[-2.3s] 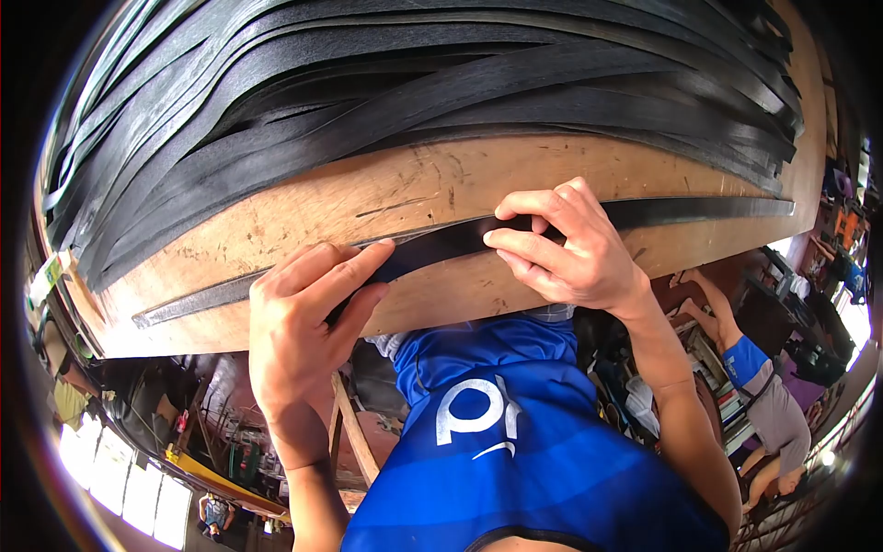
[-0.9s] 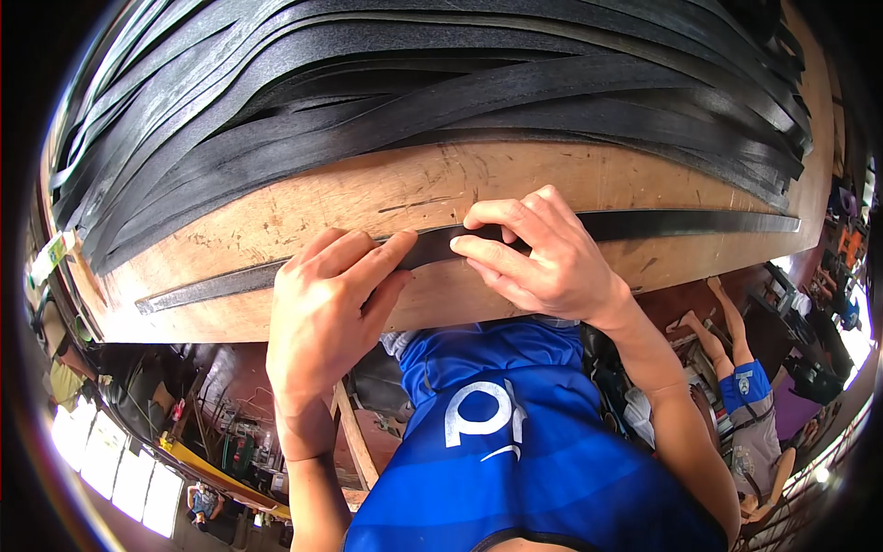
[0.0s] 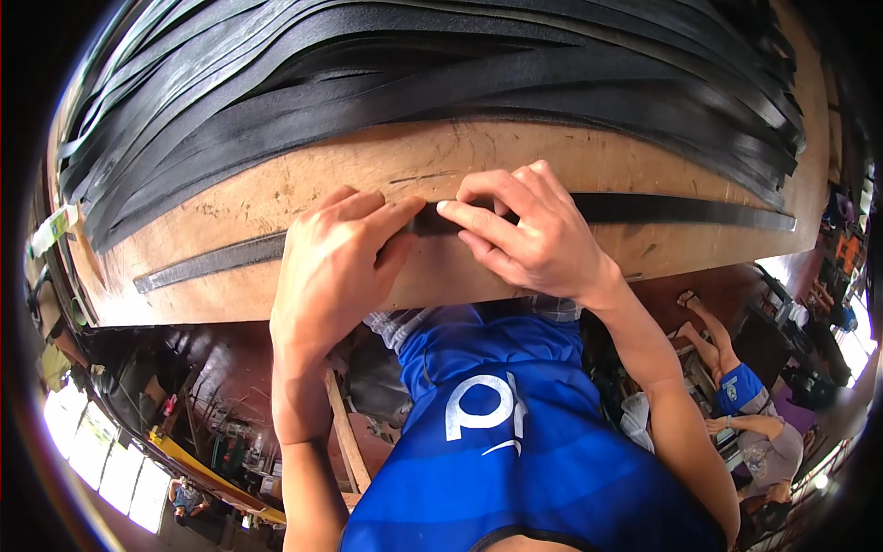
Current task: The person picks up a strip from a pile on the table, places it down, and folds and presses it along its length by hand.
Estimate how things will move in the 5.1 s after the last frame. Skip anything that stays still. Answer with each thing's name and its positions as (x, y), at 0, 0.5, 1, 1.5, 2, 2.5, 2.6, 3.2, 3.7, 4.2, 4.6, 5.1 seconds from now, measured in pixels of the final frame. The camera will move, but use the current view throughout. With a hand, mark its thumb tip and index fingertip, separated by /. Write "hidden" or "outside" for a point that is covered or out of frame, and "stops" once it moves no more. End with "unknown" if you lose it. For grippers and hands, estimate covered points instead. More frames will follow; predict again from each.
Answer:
long black leather strip: (436, 221) (431, 213) (555, 203) (620, 203) (554, 205) (471, 223) (471, 217) (480, 221) (512, 216) (505, 219) (493, 221) (486, 224)
left hand: (401, 243)/(411, 205) (406, 228)/(412, 191) (401, 223)/(411, 196) (389, 218)/(397, 192) (434, 226)/(438, 198) (380, 256)/(371, 230) (353, 296)/(320, 262) (331, 294)/(321, 252) (364, 265)/(367, 216) (359, 272)/(375, 220) (364, 280)/(377, 225) (367, 283)/(378, 227)
right hand: (472, 234)/(447, 208) (466, 231)/(451, 213) (438, 234)/(439, 194) (493, 254)/(523, 179) (686, 218)/(709, 187) (493, 230)/(492, 191) (500, 229)/(499, 190) (568, 223)/(571, 188) (577, 226)/(580, 192) (576, 226)/(581, 196) (570, 231)/(571, 199) (567, 233)/(567, 207)

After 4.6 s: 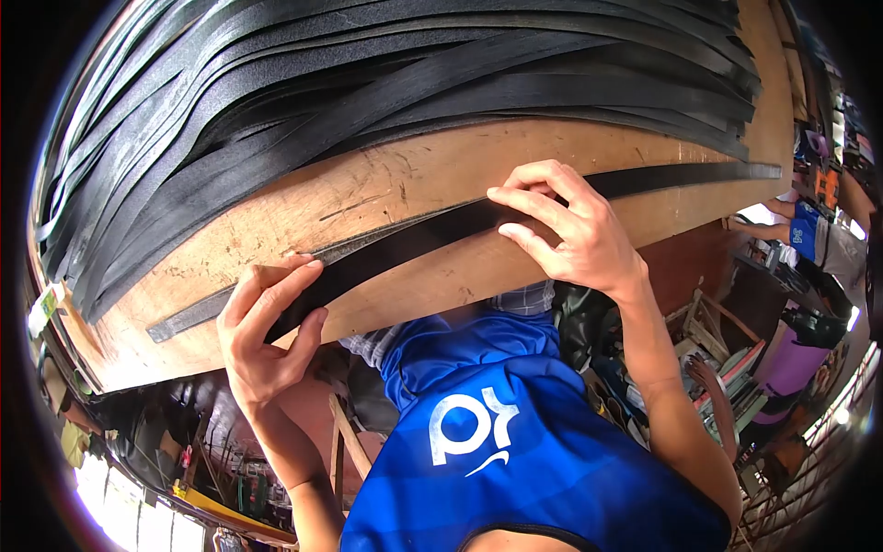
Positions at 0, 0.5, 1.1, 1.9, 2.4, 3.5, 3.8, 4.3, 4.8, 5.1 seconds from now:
long black leather strip: (421, 237) (415, 241) (409, 239) (400, 238) (394, 238) (368, 248) (361, 251) (357, 251) (350, 255) (344, 256)
left hand: (315, 314)/(312, 264) (318, 317)/(314, 265) (319, 312)/(314, 262) (320, 306)/(315, 257) (319, 302)/(315, 255) (327, 298)/(320, 252) (328, 297)/(321, 251) (328, 294)/(325, 249) (322, 294)/(320, 248) (320, 294)/(319, 247)
right hand: (505, 230)/(498, 199) (504, 232)/(495, 207) (488, 234)/(476, 213) (464, 243)/(442, 223) (462, 241)/(441, 223) (426, 251)/(403, 234) (416, 258)/(390, 239) (412, 258)/(383, 237) (411, 268)/(366, 243) (406, 263)/(358, 253)

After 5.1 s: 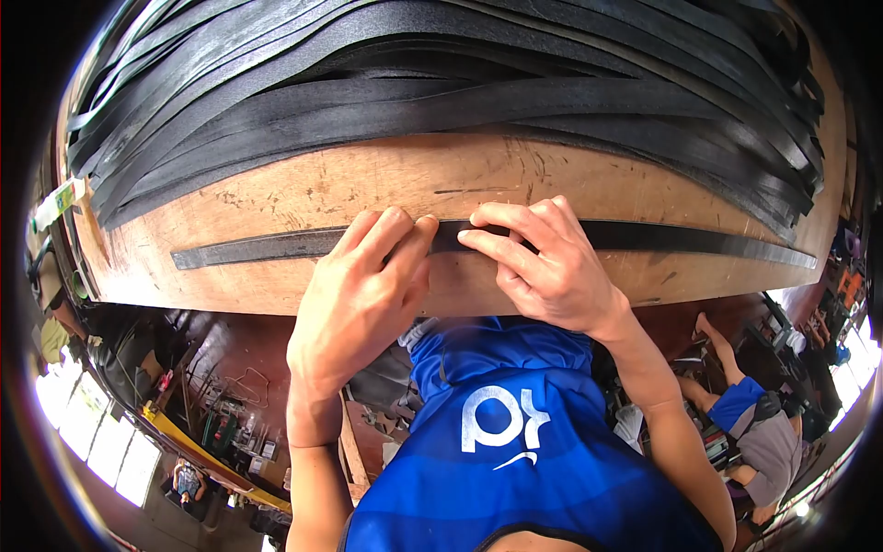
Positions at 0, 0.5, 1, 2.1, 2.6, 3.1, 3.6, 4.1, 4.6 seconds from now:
long black leather strip: (450, 236) (448, 236) (461, 235) (477, 250) (473, 240) (466, 240) stops
left hand: (411, 268)/(430, 220) (417, 263)/(429, 223) (420, 259)/(432, 219) (405, 298)/(398, 236) (392, 277)/(391, 234) stops
right hand: (504, 260)/(467, 238) (489, 257)/(467, 240) (498, 252)/(475, 213) (518, 256)/(505, 220) (537, 253)/(536, 221) (516, 257)/(517, 223) (514, 254)/(516, 223) (508, 244)/(518, 221) (506, 235)/(514, 222)

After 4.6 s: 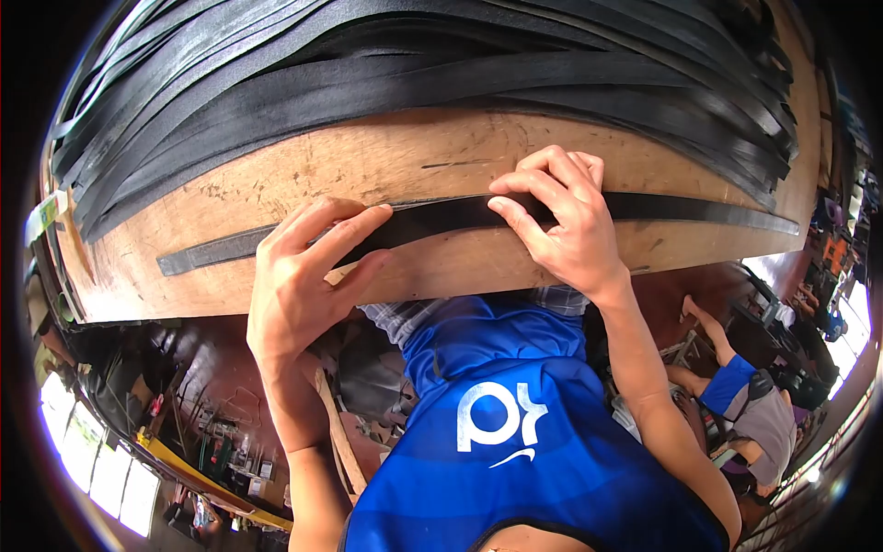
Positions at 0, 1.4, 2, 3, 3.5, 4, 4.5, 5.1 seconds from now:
long black leather strip: (450, 214) (422, 218) (413, 218) (438, 221) (449, 242) (437, 224) (461, 218) (457, 220)
left hand: (379, 256)/(385, 210) (380, 253)/(388, 205) (378, 250)/(386, 203) (448, 251)/(451, 209) (494, 276)/(488, 236) (381, 261)/(380, 212) (395, 261)/(405, 217) (393, 256)/(406, 212)
right hand: (493, 208)/(501, 195) (457, 235)/(448, 221) (445, 236)/(432, 218) (449, 236)/(440, 196) (455, 236)/(446, 190) (487, 231)/(467, 196) (530, 228)/(522, 194) (507, 232)/(496, 199)

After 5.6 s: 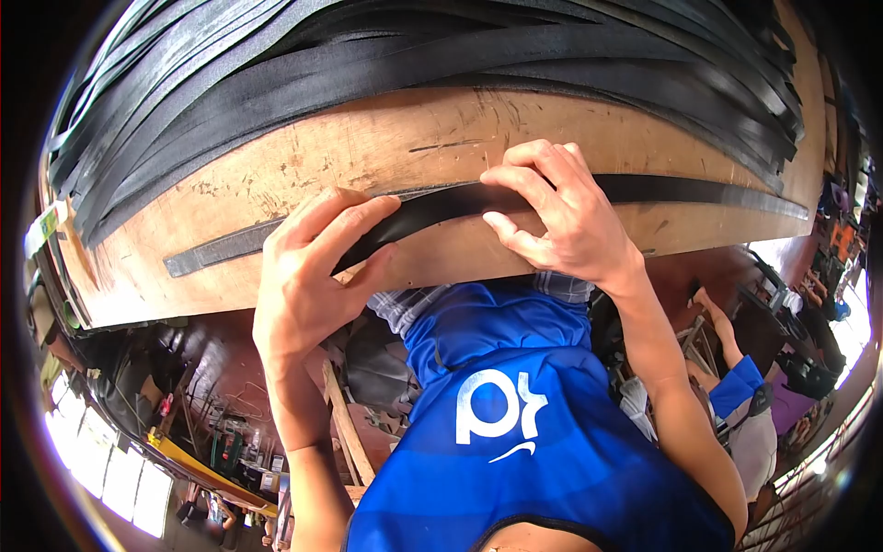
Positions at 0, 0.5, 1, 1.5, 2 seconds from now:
long black leather strip: (444, 204) (444, 202) (434, 204) (423, 205) (415, 207)
right hand: (496, 215)/(491, 180) (493, 215)/(485, 180) (482, 215)/(467, 199) (461, 219)/(446, 200) (449, 223)/(433, 206)

